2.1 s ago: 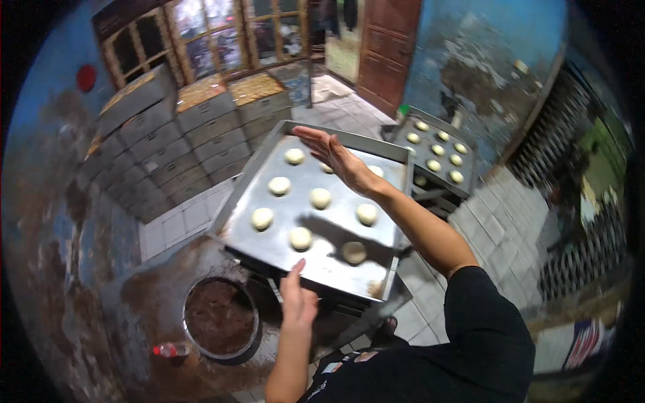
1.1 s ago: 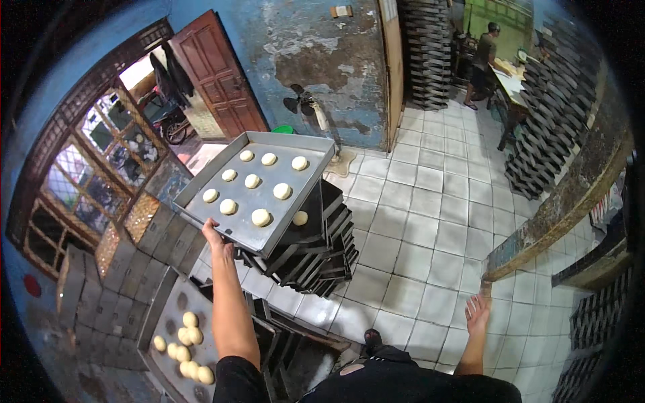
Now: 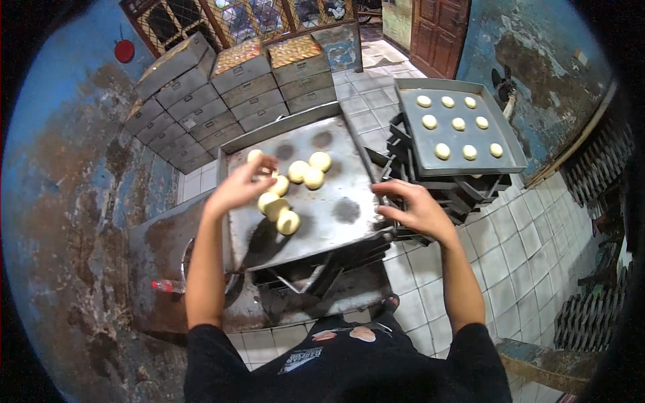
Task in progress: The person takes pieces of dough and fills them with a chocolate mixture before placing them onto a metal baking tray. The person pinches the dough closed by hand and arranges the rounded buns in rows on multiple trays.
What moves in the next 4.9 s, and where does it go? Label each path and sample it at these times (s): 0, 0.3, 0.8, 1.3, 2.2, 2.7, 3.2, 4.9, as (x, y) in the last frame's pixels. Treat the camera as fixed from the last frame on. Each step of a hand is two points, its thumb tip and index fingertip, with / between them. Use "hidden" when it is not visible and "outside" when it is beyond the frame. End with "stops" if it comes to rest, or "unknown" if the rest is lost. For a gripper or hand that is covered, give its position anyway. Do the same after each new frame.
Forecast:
pale dough ball: (287, 222) (287, 222) (287, 222) (287, 222) (287, 222) (289, 219) (207, 269) (194, 318)
left hand: (273, 178)/(274, 162) (268, 188)/(268, 175) (325, 148)/(325, 129) (326, 130)/(328, 129) (238, 342)/(242, 338) (264, 362)/(261, 359) (185, 265)/(203, 255) (202, 317)/(201, 315)
right hand: (382, 209)/(378, 189) (295, 175)/(296, 165) (437, 294)/(435, 293) (383, 394)/(378, 394) (460, 316)/(467, 308) (304, 222)/(295, 215) (213, 265)/(218, 257) (230, 295)/(225, 288)

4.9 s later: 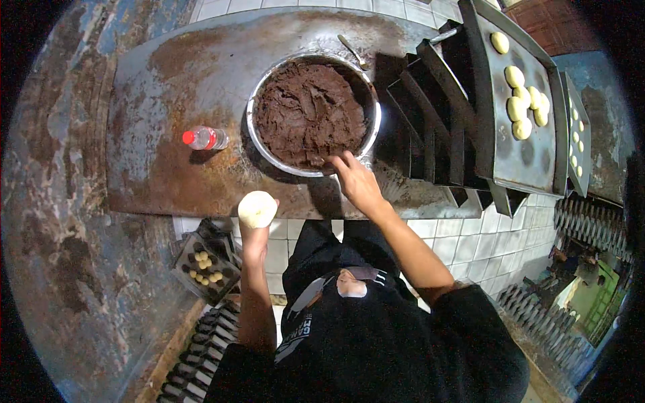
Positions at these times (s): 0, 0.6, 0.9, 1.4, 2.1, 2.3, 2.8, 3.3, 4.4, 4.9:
pale dough ball: (257, 209) (271, 202) (287, 185) (331, 195) (339, 207) (338, 208) (361, 206) (430, 188) (566, 251) (538, 180)
metal spoon: (331, 164) (313, 175) (310, 190) hidden hidden hidden hidden hidden hidden hidden
left hand: (274, 206)/(268, 202) (291, 202)/(279, 195) (302, 184)/(293, 174) (339, 201)/(335, 180) (328, 200)/(344, 186) (325, 207)/(343, 193) (360, 205)/(363, 186) (430, 173)/(422, 144) (566, 260)/(575, 230) (520, 177)/(529, 149)
right hand: (345, 176)/(336, 163) (335, 175)/(322, 169) (345, 210)/(334, 194) (336, 222)/(342, 173) (352, 232)/(352, 199) (357, 234)/(358, 205) (383, 230)/(383, 186) (458, 205)/(448, 182) (553, 239)/(561, 220) (539, 203)/(545, 170)

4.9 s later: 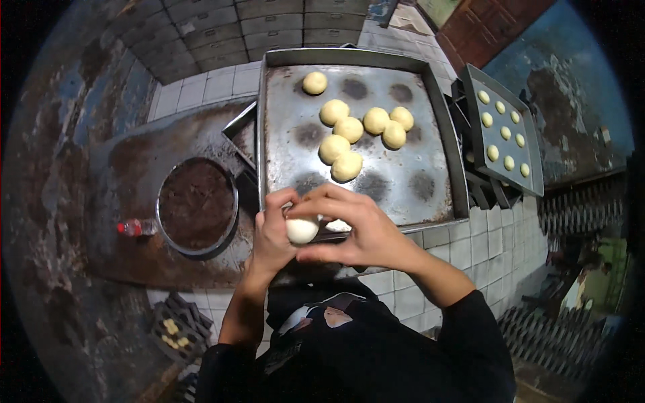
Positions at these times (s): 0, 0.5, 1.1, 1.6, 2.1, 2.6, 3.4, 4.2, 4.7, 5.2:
pale dough ball: (301, 229) hidden hidden hidden (302, 197) stops
pale dough ball: (347, 166) (347, 166) (346, 162) (253, 206) (166, 240) (197, 260) (169, 265) (164, 279) (170, 254) (176, 239)
metal spoon: hidden hidden hidden hidden (179, 301) (218, 274) (247, 254) (205, 189) (179, 235) (265, 260)
left hand: (319, 227)/(294, 196) (289, 222)/(268, 193) (325, 172)/(341, 147) (223, 170)/(245, 187) (140, 214)/(159, 222) (224, 266)/(221, 246) (178, 269)/(179, 261) (178, 280)/(171, 273) (184, 254)/(178, 246) (190, 243)/(188, 235)
right hand: (307, 255)/(298, 215) (302, 231)/(282, 188) (359, 175)/(346, 154) (250, 227)/(255, 204) (154, 217)/(161, 218) (171, 244)/(180, 239) (252, 265)/(255, 258) (212, 191)/(206, 182) (185, 237)/(181, 232) (272, 271)/(272, 260)

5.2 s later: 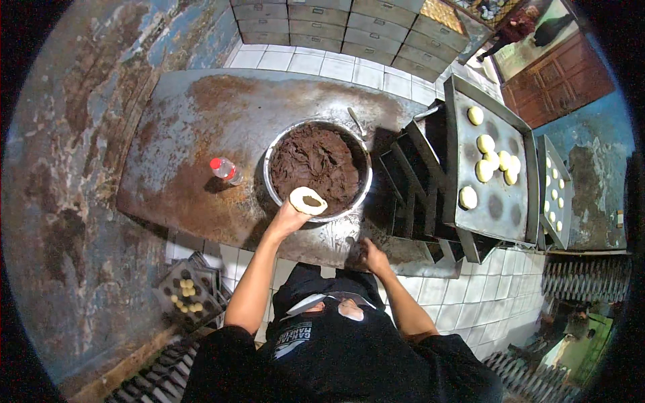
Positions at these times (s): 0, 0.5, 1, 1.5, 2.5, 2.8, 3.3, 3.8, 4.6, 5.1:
pale dough ball: (308, 200) (336, 215) (340, 222) (386, 193) (514, 221) (499, 206) stops
pale dough ball: (514, 164) (514, 164) (514, 164) (514, 164) (514, 164) (514, 164) (515, 164) (535, 190) (389, 200) (314, 241)
metal spoon: (357, 245) (369, 257) (369, 257) (369, 257) hidden hidden hidden hidden hidden (362, 259)
left hand: (318, 209)/(313, 200) (336, 242)/(341, 221) (342, 205)/(352, 207) (390, 194)/(382, 171) (508, 225)/(514, 199) (493, 215)/(503, 182) (509, 208)/(515, 186) (528, 172)/(520, 180) (353, 157)/(367, 170) (318, 249)/(317, 232)
right hand: (364, 257)/(365, 246) (342, 227)/(343, 208) (334, 235)/(336, 190) (399, 199)/(388, 187) (516, 238)/(521, 211) (497, 219)/(495, 196) (516, 172)/(511, 154) (533, 203)/(530, 189) (397, 175)/(386, 181) (363, 255)/(367, 245)

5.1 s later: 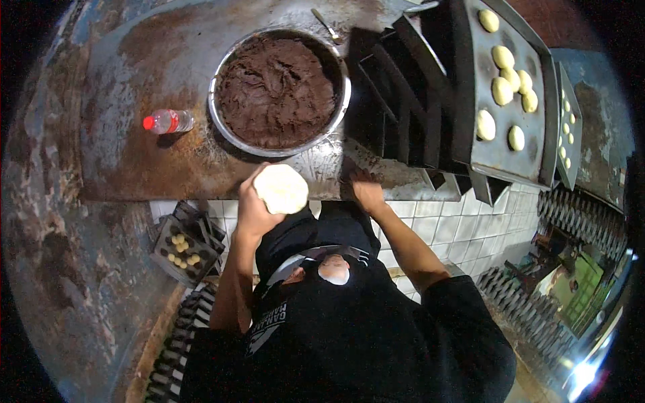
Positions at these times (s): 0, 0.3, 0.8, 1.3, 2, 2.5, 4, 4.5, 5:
pale dough ball: (281, 188) (238, 179) (240, 170) (268, 139) (290, 149) (299, 162) (311, 153) (328, 129) (481, 178)
metal spoon: (350, 180) (320, 113) (316, 93) (291, 142) (316, 157) hidden hidden hidden hidden
left hand: (287, 197)/(283, 176) (249, 186)/(241, 175) (255, 176)/(242, 157) (284, 147)/(271, 128) (297, 158)/(291, 138) (307, 179)/(308, 159) (311, 155)/(318, 139) (331, 142)/(319, 102) (534, 212)/(550, 167)
right hand: (350, 180)/(353, 167) (336, 121)/(327, 107) (323, 99)/(318, 87) (321, 162)/(300, 143) (332, 168)/(328, 166) (323, 188)/(332, 140) (331, 173)/(324, 134) (350, 146)/(344, 117) (490, 193)/(495, 156)

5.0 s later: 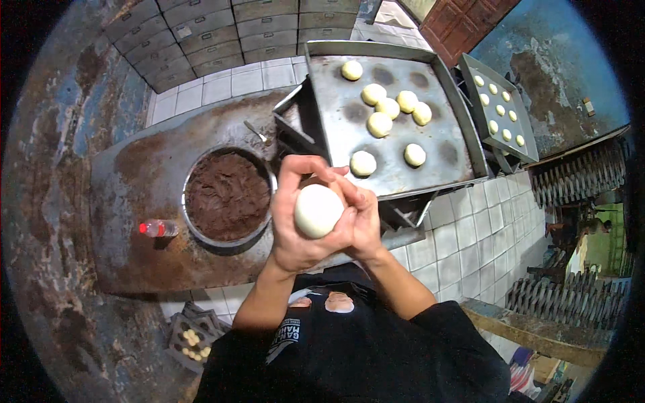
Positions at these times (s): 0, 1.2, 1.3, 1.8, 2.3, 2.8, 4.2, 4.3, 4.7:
pale dough ball: (319, 210) (452, 153) stops
pale dough ball: (421, 113) (422, 113) (421, 113) (397, 159) (266, 200) (225, 258) (201, 268) stops
metal spoon: hidden hidden hidden hidden hidden (281, 229) (289, 236) (289, 228) (263, 235)
left hand: (354, 211)/(328, 171) (421, 168)/(413, 140) (419, 167)/(412, 140) (373, 137)/(390, 144) (219, 185)/(237, 176) (234, 269)/(216, 252) (205, 271)/(202, 265) stops
right hand: (324, 217)/(325, 188) (436, 127)/(429, 110) (430, 122)/(426, 105) (412, 165)/(403, 150) (256, 186)/(256, 191) (290, 235)/(286, 232) (296, 232)/(290, 225) (296, 230)/(289, 222) (274, 231)/(276, 230)

